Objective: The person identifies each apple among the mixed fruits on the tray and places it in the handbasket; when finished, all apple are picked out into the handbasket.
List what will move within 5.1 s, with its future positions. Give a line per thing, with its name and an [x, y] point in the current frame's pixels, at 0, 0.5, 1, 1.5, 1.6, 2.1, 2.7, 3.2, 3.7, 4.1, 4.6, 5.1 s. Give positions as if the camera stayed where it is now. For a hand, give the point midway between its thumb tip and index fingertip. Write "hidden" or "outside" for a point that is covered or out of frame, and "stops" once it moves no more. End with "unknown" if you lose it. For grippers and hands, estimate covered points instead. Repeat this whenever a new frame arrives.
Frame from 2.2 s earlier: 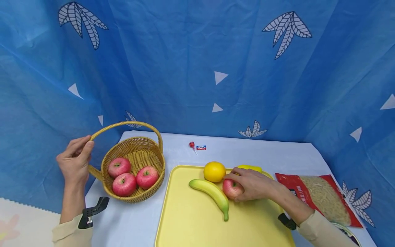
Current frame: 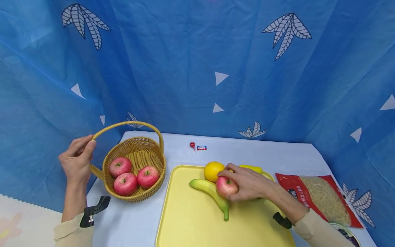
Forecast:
red apple: [227, 186] [222, 183] [217, 181] [211, 181] [209, 181] [202, 180] [194, 180] [185, 180] [174, 178] [163, 177] [157, 171] [153, 166]
right hand: [222, 190] [217, 187] [213, 185] [206, 185] [205, 185] [197, 184] [189, 184] [180, 185] [168, 182] [155, 181] [150, 174] [147, 168]

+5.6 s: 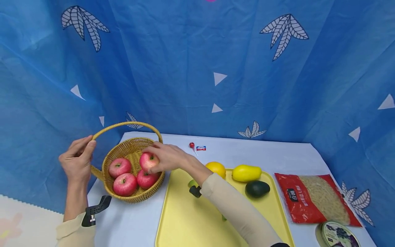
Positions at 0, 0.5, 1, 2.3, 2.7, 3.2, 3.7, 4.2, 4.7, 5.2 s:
red apple: [149, 161] [147, 159] [141, 158] [139, 163] [139, 163] [139, 164] [139, 163] [139, 163] [141, 163] [142, 163]
right hand: [143, 163] [140, 161] [135, 159] [135, 160] [135, 160] [133, 161] [134, 161] [135, 161] [138, 160] [152, 164]

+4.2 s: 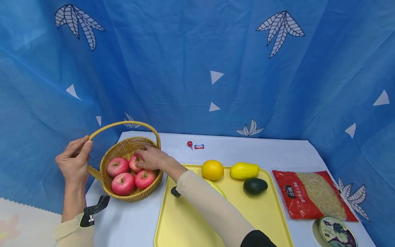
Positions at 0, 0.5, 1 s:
right hand: [132, 161] [135, 160] [149, 164]

